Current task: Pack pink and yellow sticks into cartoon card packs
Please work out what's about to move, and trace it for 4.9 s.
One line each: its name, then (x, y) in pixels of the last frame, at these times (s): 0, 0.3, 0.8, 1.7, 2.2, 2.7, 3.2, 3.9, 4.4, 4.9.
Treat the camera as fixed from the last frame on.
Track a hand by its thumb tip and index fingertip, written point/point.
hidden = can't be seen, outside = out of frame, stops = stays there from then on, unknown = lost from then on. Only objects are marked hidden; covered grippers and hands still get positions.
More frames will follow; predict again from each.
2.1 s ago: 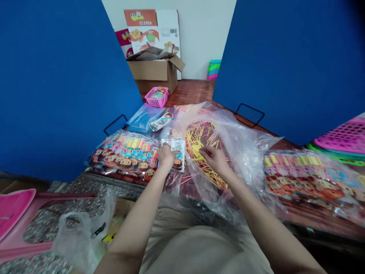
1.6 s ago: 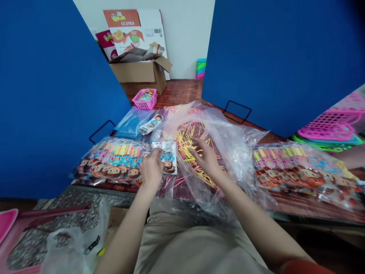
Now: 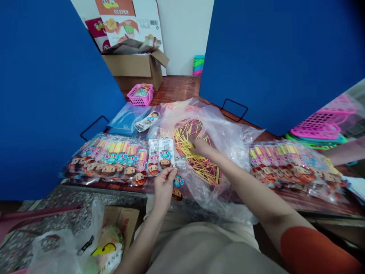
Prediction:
blue cartoon card pack: (179, 181) (180, 180) (185, 177) (193, 177) (194, 175) (194, 176) (187, 177) (178, 177) (184, 174) (194, 177)
bunch of pink and yellow sticks: (192, 144) (201, 141) (212, 142) (203, 146) (196, 164) (196, 167) (188, 166) (180, 167) (186, 165) (197, 168)
few thin sticks: hidden hidden hidden hidden hidden hidden hidden hidden (198, 131) (209, 141)
left hand: (177, 169)/(177, 173) (179, 169)/(178, 172) (184, 166)/(184, 169) (191, 165)/(192, 164) (193, 164)/(192, 163) (194, 166)/(193, 162) (190, 173)/(187, 169) (178, 169)/(174, 170) (184, 165)/(182, 166) (195, 166)/(193, 168)
right hand: (192, 149)/(192, 148) (196, 145)/(202, 149) (208, 138)/(206, 145) (199, 145)/(194, 149) (201, 149)/(197, 148) (195, 156)/(200, 160) (198, 143)/(197, 146) (182, 140)/(181, 137) (197, 130)/(198, 119) (216, 134)/(219, 126)

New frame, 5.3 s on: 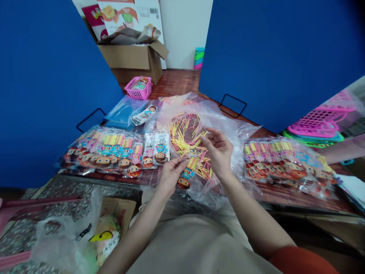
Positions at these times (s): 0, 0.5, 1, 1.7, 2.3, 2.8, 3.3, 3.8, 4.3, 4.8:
blue cartoon card pack: (188, 171) (190, 173) (192, 173) (194, 174) (190, 173) (191, 174) (189, 174) (165, 165) (98, 151) (95, 150)
bunch of pink and yellow sticks: (193, 163) (194, 164) (197, 164) (197, 166) (193, 165) (192, 165) (192, 167) (170, 156) hidden hidden
few thin sticks: (200, 139) (205, 142) (201, 149) (200, 152) (194, 153) (193, 160) hidden hidden hidden hidden
left hand: (191, 161)/(189, 161) (192, 163)/(191, 163) (195, 163)/(194, 162) (192, 164)/(192, 167) (188, 162)/(190, 163) (189, 163)/(190, 164) (189, 163)/(190, 165) (162, 152)/(166, 156) (100, 140)/(96, 135) (129, 144)/(129, 141)
right hand: (201, 138)/(205, 131) (212, 137)/(216, 129) (202, 146)/(205, 141) (207, 146)/(203, 141) (197, 152)/(194, 151) (194, 159)/(192, 152) (192, 162)/(191, 158) (195, 154)/(194, 148) (166, 141)/(165, 142) (161, 133)/(161, 132)

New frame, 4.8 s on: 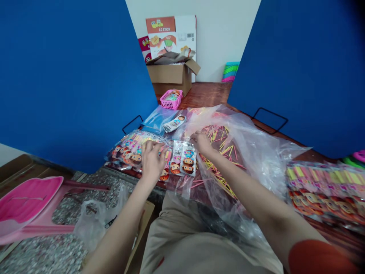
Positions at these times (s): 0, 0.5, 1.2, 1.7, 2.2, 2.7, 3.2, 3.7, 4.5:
blue cartoon card pack: (189, 158) (204, 169) (205, 192) (200, 188) (200, 188) (199, 188) (204, 189) (211, 188) (215, 185)
bunch of pink and yellow sticks: hidden hidden hidden (223, 149) (220, 146) (216, 144) (230, 146) (235, 149) (228, 154)
left hand: (166, 148)/(166, 145) (201, 154)/(200, 161) (203, 174)/(199, 177) (201, 172)/(197, 175) (200, 173)/(197, 177) (200, 173)/(197, 176) (204, 173)/(202, 177) (212, 172)/(210, 174) (216, 170)/(214, 170)
right hand: (191, 141)/(190, 140) (203, 151)/(209, 157) (214, 159)/(212, 155) (220, 152)/(224, 156) (205, 156)/(205, 154) (212, 147)/(214, 149) (224, 146)/(225, 150) (234, 141)/(231, 145) (224, 155)/(219, 152)

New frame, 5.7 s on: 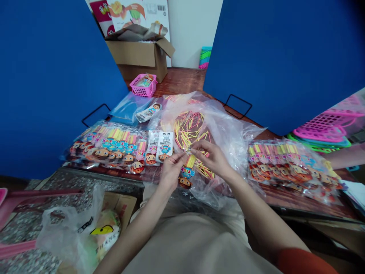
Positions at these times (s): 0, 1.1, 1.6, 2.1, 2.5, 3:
blue cartoon card pack: (188, 170) (189, 167) (207, 164) (279, 158) hidden hidden
bunch of pink and yellow sticks: (191, 161) (191, 156) (209, 155) hidden hidden hidden
left hand: (190, 156)/(188, 155) (198, 165)/(195, 163) (210, 167)/(203, 159) (207, 170)/(206, 171) (169, 144)/(165, 142) (169, 144)/(157, 139)
right hand: (191, 153)/(190, 152) (198, 145)/(195, 143) (215, 153)/(210, 158) (267, 146)/(269, 138) (211, 146)/(206, 144) (213, 157)/(200, 151)

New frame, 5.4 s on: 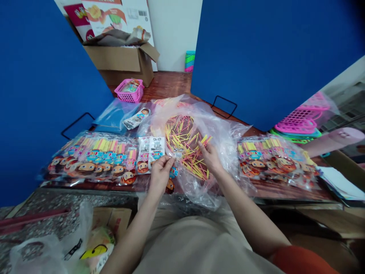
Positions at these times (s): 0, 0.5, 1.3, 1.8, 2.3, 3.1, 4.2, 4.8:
blue cartoon card pack: (172, 174) (183, 174) (187, 174) (188, 174) (185, 174) (187, 176) (230, 162) hidden
bunch of pink and yellow sticks: hidden (211, 141) (203, 142) (194, 156) (188, 164) (188, 167) (231, 150) hidden
left hand: (175, 158)/(173, 165) (185, 162)/(185, 163) (189, 161)/(189, 160) (189, 162)/(187, 159) (185, 162)/(184, 160) (186, 162)/(186, 163) (207, 169)/(201, 162) (158, 147)/(144, 148)

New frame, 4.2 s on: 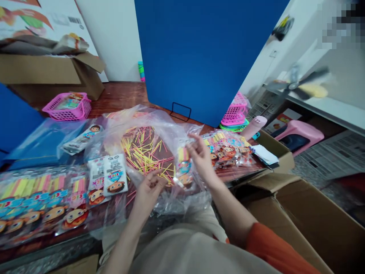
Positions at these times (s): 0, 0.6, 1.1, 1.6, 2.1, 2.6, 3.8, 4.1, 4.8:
blue cartoon card pack: hidden (117, 175) (117, 175) (108, 176) (108, 178) (83, 170) (142, 196) (143, 195) (145, 194)
bunch of pink and yellow sticks: hidden hidden hidden hidden (149, 155) (158, 149) (159, 154) (159, 147) (151, 155)
left hand: (166, 179)/(163, 173) (115, 169)/(97, 175) (112, 174)/(103, 173) (97, 169)/(99, 170) (93, 171)/(96, 168) (70, 169)/(79, 165) (141, 178)/(140, 185) (143, 177)/(145, 181) (144, 176)/(145, 179)
right hand: (187, 145)/(187, 136) (173, 150)/(170, 150) (148, 173)/(153, 166) (141, 172)/(146, 163) (148, 161)/(151, 163) (155, 153)/(157, 154) (154, 154)/(157, 160) (156, 144)/(153, 146) (146, 154)/(139, 160)

